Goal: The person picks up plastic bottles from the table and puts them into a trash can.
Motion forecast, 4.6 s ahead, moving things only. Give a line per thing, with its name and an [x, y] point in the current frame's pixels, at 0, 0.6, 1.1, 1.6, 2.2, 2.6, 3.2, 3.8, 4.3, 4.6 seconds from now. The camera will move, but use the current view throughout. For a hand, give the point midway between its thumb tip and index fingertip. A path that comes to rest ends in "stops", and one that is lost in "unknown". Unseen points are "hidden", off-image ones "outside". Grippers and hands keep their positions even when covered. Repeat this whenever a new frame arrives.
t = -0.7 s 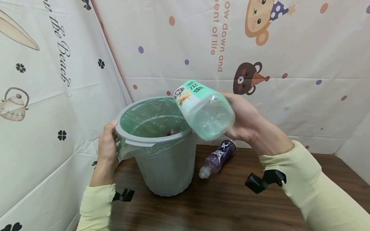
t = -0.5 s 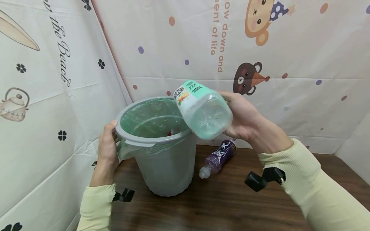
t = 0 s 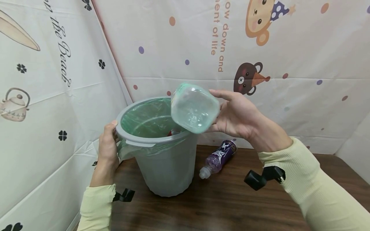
clear plastic bottle with green label: [194, 108] [159, 128] stops
right hand: [206, 95] [209, 99] [215, 100] [221, 104] [229, 109] [236, 117] [241, 128] [243, 142] [241, 147] [238, 151]

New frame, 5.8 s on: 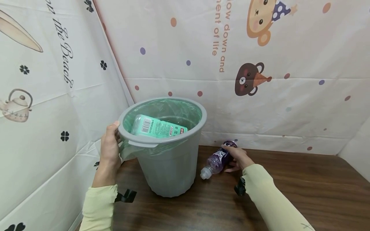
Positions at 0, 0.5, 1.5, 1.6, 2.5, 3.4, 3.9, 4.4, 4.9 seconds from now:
purple plastic bottle: [220, 159] [220, 160] [224, 161] [224, 162] [226, 157] [227, 142] [227, 135] [226, 131] [223, 123]
right hand: [234, 151] [233, 152] [233, 153] [234, 153] [238, 149] [239, 133] [240, 123] [239, 118] [236, 111]

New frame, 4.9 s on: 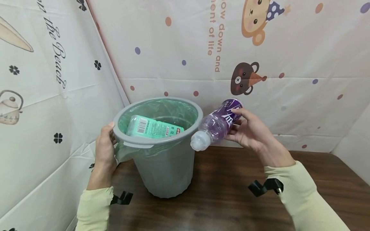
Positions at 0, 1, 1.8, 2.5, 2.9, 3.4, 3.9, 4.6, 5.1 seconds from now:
purple plastic bottle: [219, 123] [209, 104] [205, 97] [199, 94] [197, 94] [184, 97] [162, 106] stops
right hand: [232, 111] [226, 96] [221, 89] [217, 85] [214, 85] [209, 85] [197, 85] [177, 89] [169, 91]

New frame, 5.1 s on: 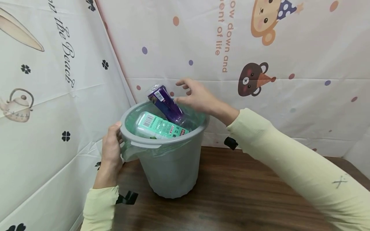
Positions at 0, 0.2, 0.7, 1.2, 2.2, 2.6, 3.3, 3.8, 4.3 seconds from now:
purple plastic bottle: [168, 107] [168, 107] [168, 107] [168, 108] [173, 106] [174, 106] [175, 107] [182, 104] [183, 101]
right hand: [175, 92] [174, 90] [164, 89] [158, 92] [166, 91] [164, 93] [167, 91] [178, 86] [179, 83]

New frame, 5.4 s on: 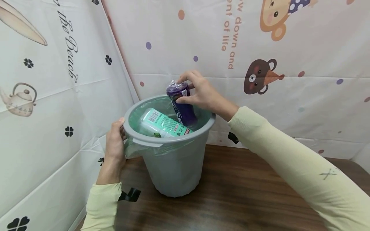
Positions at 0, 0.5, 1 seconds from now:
purple plastic bottle: [183, 105] [181, 106] [177, 110]
right hand: [178, 91] [175, 92] [167, 93]

